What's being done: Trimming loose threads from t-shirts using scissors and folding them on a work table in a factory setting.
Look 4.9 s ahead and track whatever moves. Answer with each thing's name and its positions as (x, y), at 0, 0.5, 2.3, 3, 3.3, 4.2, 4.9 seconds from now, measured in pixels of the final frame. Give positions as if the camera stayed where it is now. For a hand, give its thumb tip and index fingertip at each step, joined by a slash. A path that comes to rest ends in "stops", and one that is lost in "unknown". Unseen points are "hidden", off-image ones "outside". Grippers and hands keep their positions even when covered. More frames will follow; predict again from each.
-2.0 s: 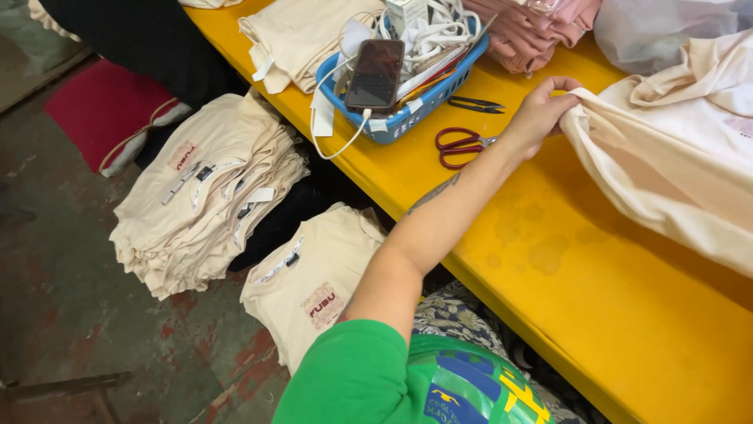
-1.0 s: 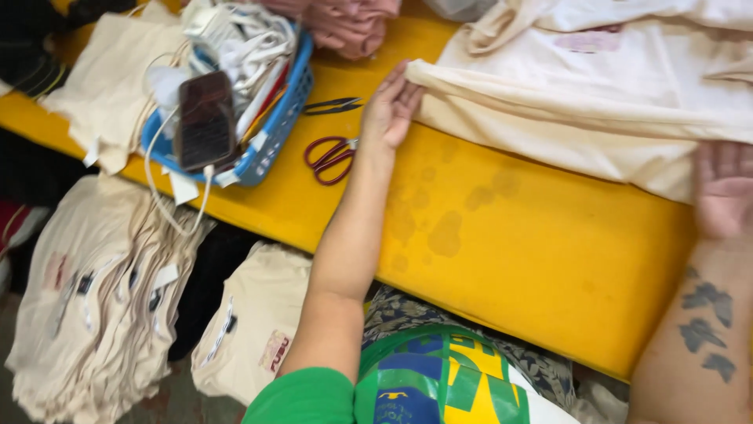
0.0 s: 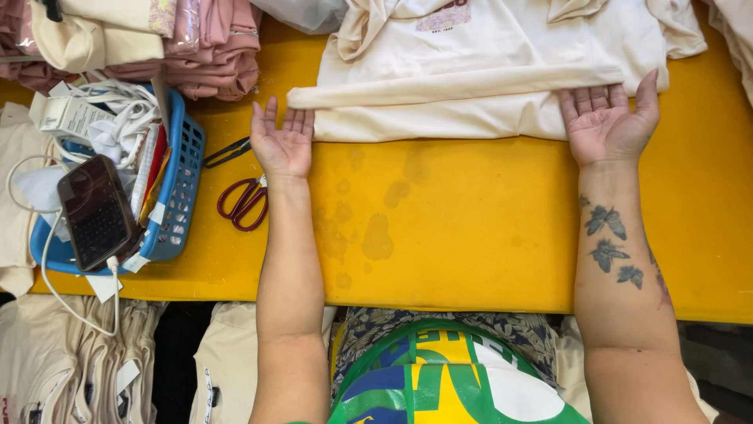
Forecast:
cream FUBU t-shirt: (482, 65) (479, 75) (454, 194) (487, 154) (475, 162) (482, 211) (474, 205)
left hand: (256, 103)/(272, 98) (212, 116)/(259, 97) (321, 208)/(303, 207) (182, 69)/(164, 55) (241, 206)/(255, 191) (555, 176)/(557, 146) (473, 203)/(480, 184)
right hand: (654, 69)/(611, 61) (709, 67)/(667, 96) (592, 226)/(620, 226) unknown

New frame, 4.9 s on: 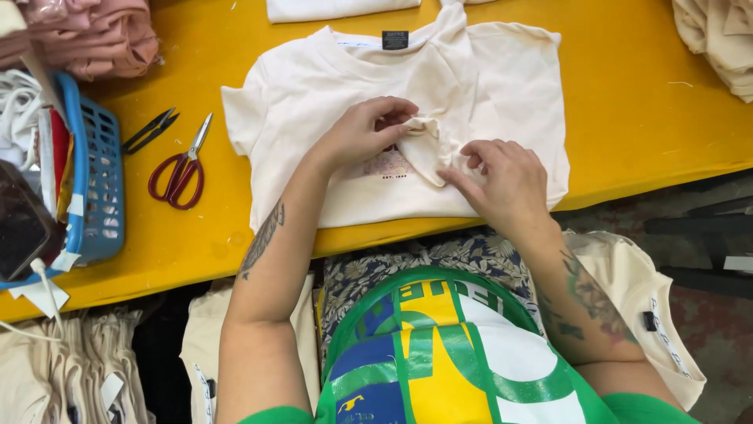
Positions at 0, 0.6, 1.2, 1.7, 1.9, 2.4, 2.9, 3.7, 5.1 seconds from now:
left hand: (410, 127)/(415, 108) (377, 124)/(370, 126) (341, 149)/(334, 152) (239, 107)/(226, 111) (291, 106)/(294, 96) (349, 141)/(329, 124) (316, 165)/(302, 136) (300, 148)/(302, 145) (157, 137)/(144, 115)
right hand: (443, 168)/(466, 157) (455, 172)/(447, 159) (417, 137)/(417, 81) (554, 56)/(575, 41) (375, 131)/(366, 91) (370, 138)/(388, 134) (416, 135)/(416, 125) (402, 130)/(403, 122) (312, 153)/(332, 156)

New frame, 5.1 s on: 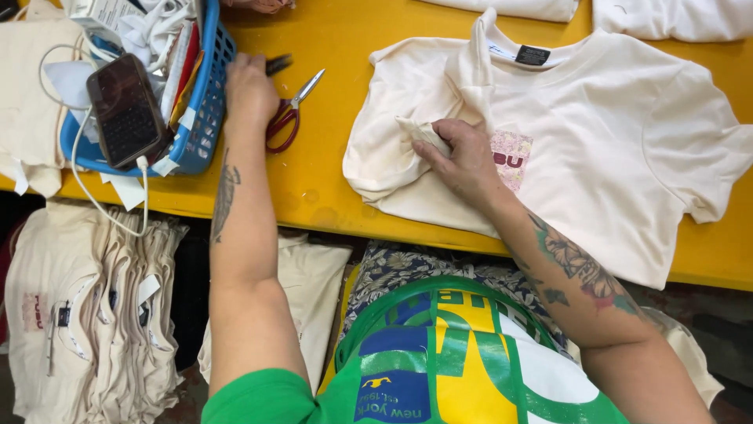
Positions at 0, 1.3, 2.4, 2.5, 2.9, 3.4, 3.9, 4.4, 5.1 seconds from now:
cream FUBU t-shirt: (535, 147) (538, 139) (543, 147) (542, 142) (537, 148) (512, 145) stops
black thread snips: (273, 66) (425, 158) (455, 179) (431, 154) (418, 159) (435, 66) (514, 59) (528, 48) (534, 62)
left hand: (270, 81)/(265, 56) (432, 174)/(440, 130) (478, 184)/(466, 154) (445, 169)/(437, 135) (429, 162)/(428, 140) (432, 68)/(442, 54) (511, 71)/(516, 64) (517, 69)/(506, 62) (518, 80)/(506, 70)
right hand: (416, 143)/(432, 152) (471, 182)/(472, 159) (484, 175)/(495, 184) (479, 188)/(487, 170) (467, 194)/(471, 188) (579, 43)/(607, 31) (526, 74)/(532, 65) (543, 61)/(546, 65) (535, 59)/(539, 61)

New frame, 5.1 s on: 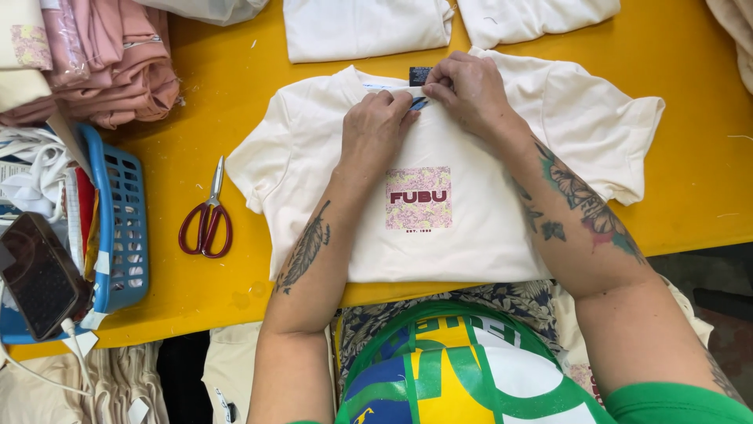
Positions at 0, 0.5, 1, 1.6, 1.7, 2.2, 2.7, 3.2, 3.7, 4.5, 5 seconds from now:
cream FUBU t-shirt: (435, 174) (435, 175) (431, 177) (427, 190) (432, 194) (433, 204) (427, 204) (432, 200) (432, 208) (442, 191) (441, 192)
black thread snips: (416, 104) (421, 105) (339, 78) (293, 95) (282, 110) (278, 162) (293, 198) (311, 198) (326, 213) (360, 252) (352, 262)
left hand: (415, 113)/(401, 108) (418, 112)/(404, 111) (358, 79)/(334, 64) (316, 96)/(312, 97) (313, 113)/(307, 113) (313, 167)/(305, 154) (323, 199)/(322, 184) (338, 201)/(332, 179) (351, 219)/(328, 185) (359, 243)/(364, 233) (362, 253)/(359, 242)
right hand: (425, 87)/(430, 88) (423, 88)/(428, 88) (485, 70)/(471, 71) (523, 123)/(515, 82) (526, 136)/(528, 84) (539, 174)/(539, 113) (496, 171)/(503, 142) (362, 183)/(365, 182) (420, 177)/(409, 190) (508, 248)/(499, 228) (508, 252)/(497, 229)

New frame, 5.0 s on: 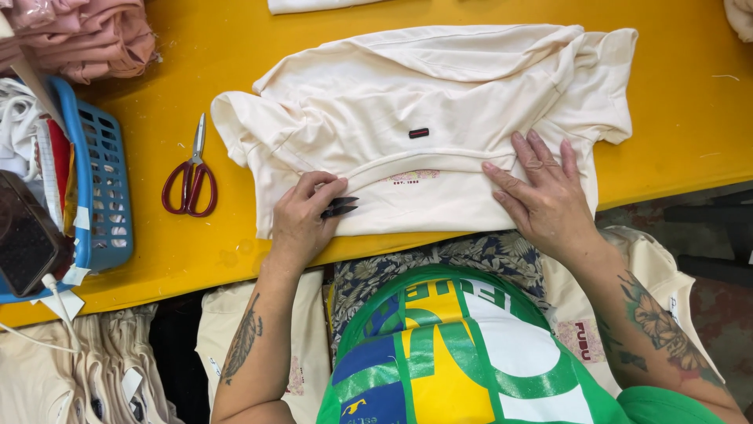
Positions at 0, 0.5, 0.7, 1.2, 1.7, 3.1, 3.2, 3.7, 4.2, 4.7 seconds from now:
black thread snips: (338, 207) (336, 217) (330, 203) (332, 187) (344, 183) (346, 174) (342, 173) (340, 177) stops
left hand: (347, 198)/(344, 186) (343, 201)/(341, 192) (326, 202)/(333, 178) (344, 186)/(335, 181) (348, 195)/(340, 163) (346, 185)/(343, 160) (342, 183)/(339, 159) (342, 187)/(337, 162) stops
right hand: (494, 192)/(483, 169) (497, 191)/(487, 166) (493, 191)/(484, 167) (370, 192)/(356, 185) (372, 162)/(374, 161) (365, 169)/(368, 164) (364, 168)/(369, 164) (366, 167)/(369, 163) stops

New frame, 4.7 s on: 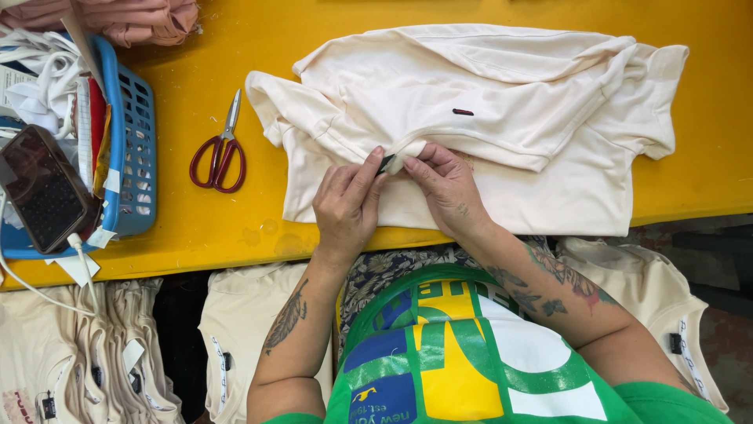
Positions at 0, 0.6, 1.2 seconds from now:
black thread snips: (385, 164) (364, 163) (390, 163)
left hand: (383, 173)/(381, 148) (369, 171)/(364, 145) (390, 172)/(386, 146)
right hand: (407, 159)/(404, 156) (415, 149)/(411, 143) (414, 153)/(414, 143)

